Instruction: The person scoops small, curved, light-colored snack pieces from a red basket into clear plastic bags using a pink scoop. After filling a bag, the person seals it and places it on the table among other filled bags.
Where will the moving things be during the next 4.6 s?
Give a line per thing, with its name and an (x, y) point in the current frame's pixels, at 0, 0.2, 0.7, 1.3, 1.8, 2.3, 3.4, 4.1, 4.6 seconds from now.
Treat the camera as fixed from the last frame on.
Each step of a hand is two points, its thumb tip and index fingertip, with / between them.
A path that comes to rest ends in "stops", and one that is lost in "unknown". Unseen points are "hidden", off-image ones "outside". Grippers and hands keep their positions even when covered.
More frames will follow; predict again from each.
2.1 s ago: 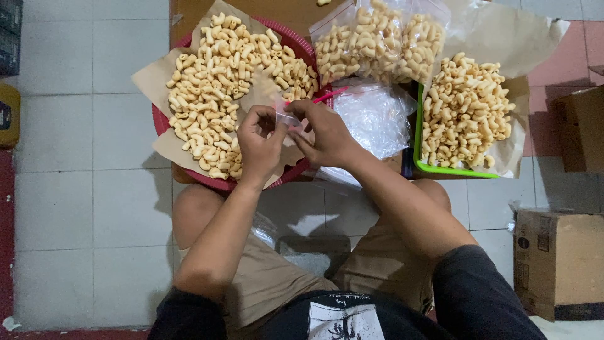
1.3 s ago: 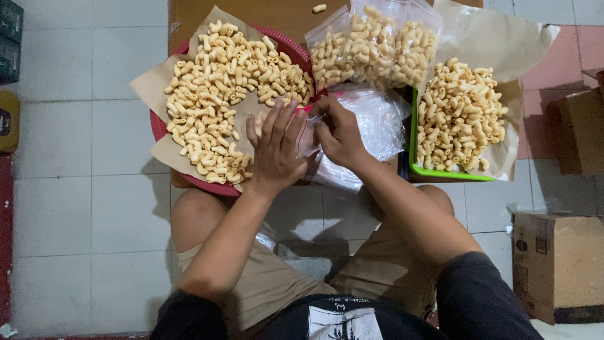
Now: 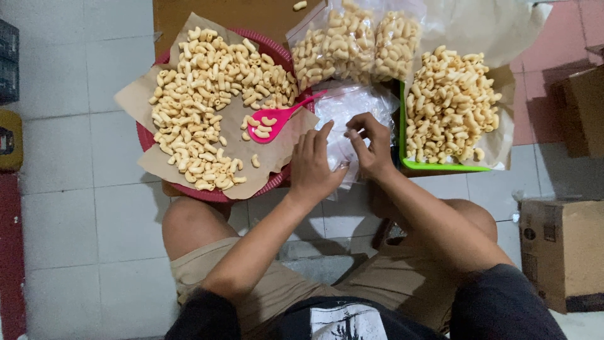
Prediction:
small clear plastic zip bag: (341, 154) (356, 142) (357, 149) (347, 152) (338, 144) (296, 141) (288, 132) (288, 139) (274, 131)
left hand: (343, 162)/(332, 122) (357, 159)/(350, 119) (358, 165)/(354, 130) (344, 164)/(340, 132) (334, 161)/(333, 123) (301, 163)/(279, 108) (294, 151)/(275, 112) (286, 157)/(288, 106) (296, 143)/(270, 107)
right hand: (352, 129)/(349, 124) (375, 126)/(376, 115) (366, 144)/(372, 131) (347, 151)/(358, 135) (339, 140)/(345, 126) (300, 133)/(302, 133) (303, 132)/(288, 123) (285, 155)/(289, 142) (281, 147)/(278, 146)

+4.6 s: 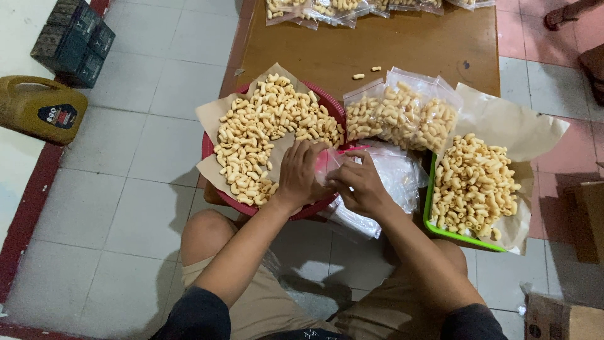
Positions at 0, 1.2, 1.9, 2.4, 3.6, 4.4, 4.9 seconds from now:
small clear plastic zip bag: (327, 166) (325, 168) (289, 138) (270, 136) (299, 153) (245, 133) (247, 140)
pink plastic scoop: (343, 152) (343, 152) (343, 152) (315, 161) (324, 144) (328, 153) (309, 154)
left hand: (343, 181)/(329, 146) (327, 177)/(328, 141) (307, 149)/(280, 116) (290, 142)/(251, 112) (316, 167)/(287, 126) (268, 135)/(213, 113) (267, 144)/(223, 119)
right hand: (330, 181)/(327, 180) (324, 180)/(321, 160) (351, 160)/(353, 143) (343, 159)/(346, 152) (372, 156)/(383, 149) (361, 144)/(367, 143) (356, 143)/(355, 147)

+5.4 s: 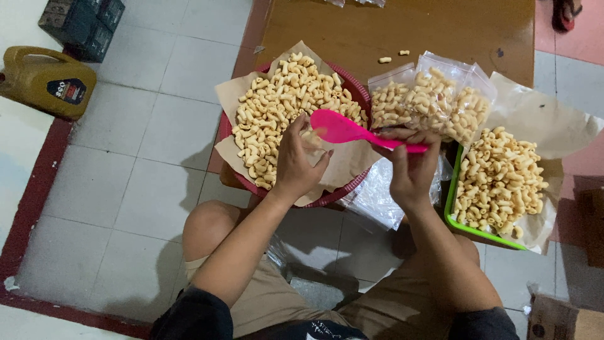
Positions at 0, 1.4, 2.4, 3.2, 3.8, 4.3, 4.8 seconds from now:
small clear plastic zip bag: (314, 140) (286, 125) (311, 124) (303, 134) (317, 138) (321, 139) (288, 119)
pink plastic scoop: (359, 133) (353, 128) (382, 129) (369, 117) (362, 134) (378, 134) (371, 142)
left hand: (329, 154)/(305, 115) (302, 136)/(262, 98) (327, 139)/(293, 100) (318, 146)/(284, 108) (332, 150)/(303, 112) (340, 152)/(298, 112) (309, 124)/(254, 100)
right hand: (400, 145)/(410, 140) (394, 125)/(396, 128) (406, 128)/(416, 127) (413, 118)/(416, 121) (398, 159)/(411, 157) (423, 165)/(436, 161) (387, 132)/(397, 131)

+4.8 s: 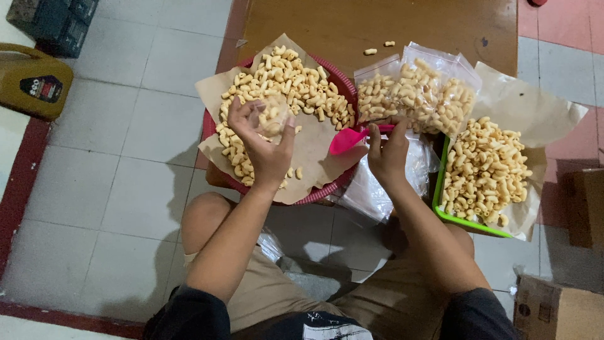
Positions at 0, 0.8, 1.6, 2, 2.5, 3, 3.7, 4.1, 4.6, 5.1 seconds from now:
small clear plastic zip bag: (271, 116) (268, 123) (268, 120) (271, 126) (290, 131) (302, 139) (313, 139) (320, 138) (287, 114) (267, 114)
pink plastic scoop: (357, 137) (345, 134) (327, 119) (347, 120) (356, 123) (365, 120) (355, 138) (375, 127) (380, 124) (351, 134)
left hand: (293, 120)/(235, 97) (288, 124)/(233, 100) (289, 123)/(236, 99) (292, 131)/(243, 104) (309, 142)/(272, 107) (313, 154)/(287, 111) (323, 154)/(301, 113) (326, 154)/(302, 113) (299, 130)/(264, 92) (286, 121)/(232, 95)
right hand: (373, 125)/(384, 124) (360, 132)/(367, 128) (350, 130)/(349, 123) (372, 122)/(378, 116) (386, 123)/(389, 117) (409, 128)/(414, 123) (383, 149)/(404, 146) (406, 154)/(424, 150) (393, 129)/(408, 128) (370, 137)/(379, 137)

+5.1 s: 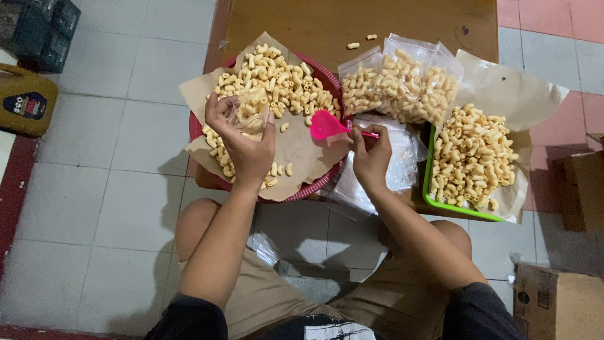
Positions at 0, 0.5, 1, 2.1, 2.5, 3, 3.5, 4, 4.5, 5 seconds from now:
small clear plastic zip bag: (249, 111) (240, 109) (241, 112) (241, 115) (266, 121) (291, 131) (276, 123) (216, 114) (225, 118) (231, 119)
pink plastic scoop: (337, 128) (307, 123) (311, 122) (302, 118) (335, 100) (334, 114) (359, 94) (309, 133) (287, 146) (290, 142)
left hand: (269, 117)/(212, 94) (261, 113)/(201, 91) (262, 117)/(203, 92) (259, 127)/(206, 97) (280, 139)/(240, 102) (309, 144)/(277, 106) (292, 133)/(246, 106) (243, 113)/(173, 102) (252, 120)/(178, 101) (249, 126)/(186, 98)
right hand: (356, 130)/(365, 130) (331, 127)/(331, 121) (339, 114)/(338, 117) (329, 115)/(333, 113) (370, 102)/(371, 100) (379, 124)/(382, 114) (395, 114)/(402, 106) (335, 129)/(339, 126) (314, 138)/(315, 138) (319, 131)/(321, 133)

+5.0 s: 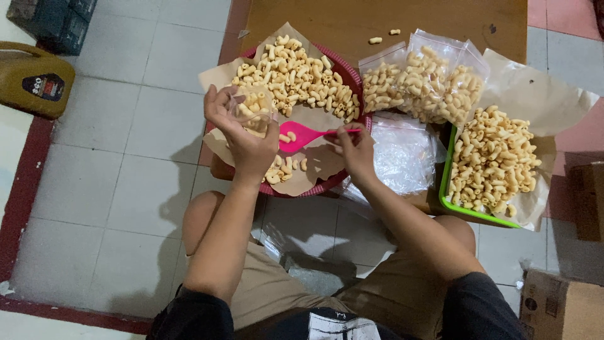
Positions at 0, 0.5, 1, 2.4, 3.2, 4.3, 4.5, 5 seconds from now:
small clear plastic zip bag: (253, 110) (296, 125) (310, 125) (301, 130) (308, 128) (257, 112) stops
pink plastic scoop: (308, 136) (376, 99) (380, 104) (369, 110) (392, 98) (317, 144) stops
left hand: (270, 118)/(210, 86) (310, 139)/(276, 99) (324, 139)/(291, 102) (317, 144)/(282, 103) (326, 142)/(285, 106) (281, 113)/(216, 91) stops
right hand: (338, 126)/(339, 128) (432, 100)/(427, 105) (431, 128)/(439, 119) (414, 105)/(415, 110) (437, 118)/(444, 114) (350, 133)/(350, 134) stops

